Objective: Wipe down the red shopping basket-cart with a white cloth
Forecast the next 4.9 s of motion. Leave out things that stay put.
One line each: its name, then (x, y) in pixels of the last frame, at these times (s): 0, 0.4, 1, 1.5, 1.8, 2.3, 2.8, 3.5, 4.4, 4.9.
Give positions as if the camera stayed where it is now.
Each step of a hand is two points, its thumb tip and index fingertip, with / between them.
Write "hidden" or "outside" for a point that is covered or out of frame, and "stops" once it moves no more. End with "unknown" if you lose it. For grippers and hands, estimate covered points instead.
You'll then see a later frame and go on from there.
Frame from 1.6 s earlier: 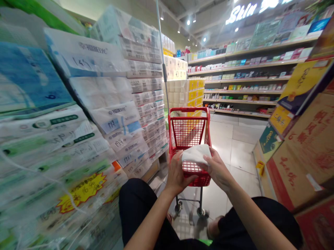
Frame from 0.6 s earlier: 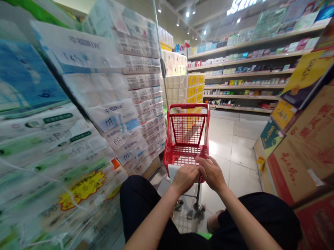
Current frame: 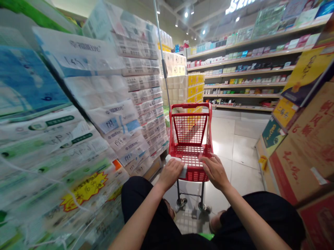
red shopping cart: (190, 143) (190, 143) (192, 141) (191, 142) (192, 142) (193, 141) (197, 142) (205, 144) (193, 144) (189, 147)
white cloth: (177, 165) (190, 172) (177, 165) (185, 169) (184, 166) (182, 164) (193, 169) (199, 165) (212, 169) (181, 156)
left hand: (182, 168)/(184, 166) (201, 171)/(201, 170) (180, 165)/(183, 163) (202, 169)/(202, 167) (189, 168)/(191, 165) (184, 165)/(189, 161) (199, 172)/(201, 168) (201, 163)/(203, 159) (212, 166)/(214, 161) (179, 153)/(183, 151)
right hand: (204, 165)/(199, 161) (207, 167)/(200, 163) (208, 163)/(203, 161) (207, 164)/(202, 162) (210, 163)/(204, 162) (211, 159)/(207, 155) (205, 161)/(202, 157) (224, 164)/(222, 165) (217, 160)/(214, 158) (220, 161)/(217, 158)

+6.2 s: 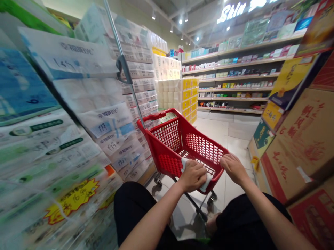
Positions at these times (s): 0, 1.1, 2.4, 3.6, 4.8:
red shopping cart: (184, 149) (195, 146) (194, 148) (191, 147) (187, 146)
white cloth: (198, 176) (185, 160) (177, 171) (180, 172) (200, 166)
left hand: (207, 176)/(204, 177) (190, 164)/(194, 165) (188, 190)/(178, 175) (177, 168)/(180, 160) (187, 171)/(185, 174)
right hand: (222, 160)/(222, 166) (212, 172)/(211, 169) (200, 176)/(202, 179) (195, 179)/(191, 164) (202, 159)/(200, 156)

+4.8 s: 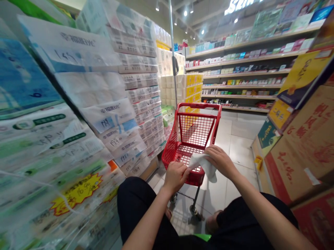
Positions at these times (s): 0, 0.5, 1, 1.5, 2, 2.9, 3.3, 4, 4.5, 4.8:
red shopping cart: (191, 144) (191, 146) (191, 146) (192, 146) (193, 146) (199, 145) stops
white cloth: (204, 165) (202, 160) (204, 173) (204, 160) (204, 180) (199, 175) (212, 177) (205, 165) (208, 164) (208, 163)
left hand: (190, 169)/(188, 172) (192, 174)/(185, 175) (197, 177)/(189, 176) (195, 178)/(188, 178) (196, 180)/(197, 171) (185, 177)/(188, 162) (188, 179)/(192, 163) (197, 178)/(193, 164) (197, 167)/(202, 161) (196, 162)/(199, 160)
right hand: (207, 157)/(204, 155) (209, 157)/(204, 153) (208, 167)/(203, 163) (208, 155)/(205, 153) (207, 179)/(203, 172) (195, 171)/(194, 173) (225, 179)/(228, 162) (223, 166)/(216, 159) (222, 163)/(220, 164) (219, 156)/(219, 161)

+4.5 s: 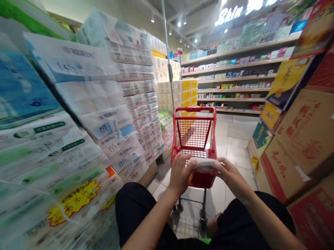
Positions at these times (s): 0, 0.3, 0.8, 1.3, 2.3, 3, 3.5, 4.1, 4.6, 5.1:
white cloth: (204, 165) (203, 164) (197, 157) (203, 158) (196, 179) (178, 171) (176, 167) (176, 174) (181, 169) (192, 180)
left hand: (193, 168)/(198, 162) (192, 164)/(196, 162) (187, 158)/(189, 157) (194, 161)/(195, 161) (187, 175)/(187, 180) (188, 171)/(190, 168) (192, 171)/(192, 169) (186, 172)/(186, 170) (192, 169)/(190, 168) (202, 182)/(202, 177)
right hand: (216, 163)/(215, 164) (213, 157)/(214, 161) (206, 147)/(205, 146) (207, 145)/(202, 144) (203, 161)/(200, 163) (206, 160)/(202, 157) (207, 159)/(202, 158) (206, 163)/(201, 159) (212, 160)/(205, 155) (207, 166)/(205, 163)

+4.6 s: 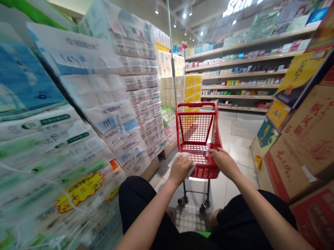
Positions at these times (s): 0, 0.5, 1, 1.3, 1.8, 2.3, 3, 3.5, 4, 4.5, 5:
red shopping cart: (198, 142) (199, 144) (199, 144) (198, 144) (194, 143) (193, 142) (194, 142) (192, 137) (194, 138) (192, 137) (190, 139)
white cloth: (183, 165) (194, 175) (186, 147) (189, 168) (179, 150) (175, 161) (179, 161) (170, 145) (195, 163) (190, 158) (199, 155)
left hand: (194, 165)/(192, 164) (204, 178)/(204, 173) (183, 150)/(187, 148) (198, 176)/(199, 173) (181, 150)/(185, 151) (193, 168)/(194, 168) (190, 170)/(189, 168) (175, 151)/(176, 152) (199, 160)/(199, 150) (183, 153)/(184, 148) (188, 155)/(186, 162)
right hand: (214, 156)/(208, 152) (209, 163)/(207, 160) (208, 164)/(206, 161) (209, 163)/(206, 162) (203, 162)/(201, 161) (200, 161)/(201, 163) (207, 162)/(212, 168) (199, 164)/(196, 154) (205, 161)/(204, 147) (187, 165)/(186, 162) (207, 150)/(200, 147)

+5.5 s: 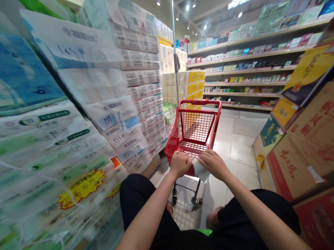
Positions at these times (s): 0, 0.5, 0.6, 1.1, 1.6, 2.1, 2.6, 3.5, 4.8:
red shopping cart: (193, 138) (192, 139) (190, 139) (200, 140) (211, 141) (216, 143) stops
white cloth: (201, 169) (200, 149) (197, 153) (186, 170) (210, 156) (198, 168) (224, 154) (213, 161) (205, 166)
left hand: (191, 158)/(189, 164) (188, 159)/(186, 166) (184, 158)/(182, 165) (175, 149)/(176, 156) (181, 147)/(182, 150) (186, 149)/(186, 154) (184, 149)/(185, 156) (185, 149)/(186, 157) (180, 150)/(182, 158)
right hand: (199, 160)/(200, 162) (208, 145)/(204, 144) (203, 149)/(198, 147) (180, 163)/(184, 164) (209, 149)/(208, 150) (196, 162)/(195, 160) (226, 150)/(222, 145) (214, 156)/(211, 153) (203, 161)/(200, 158)

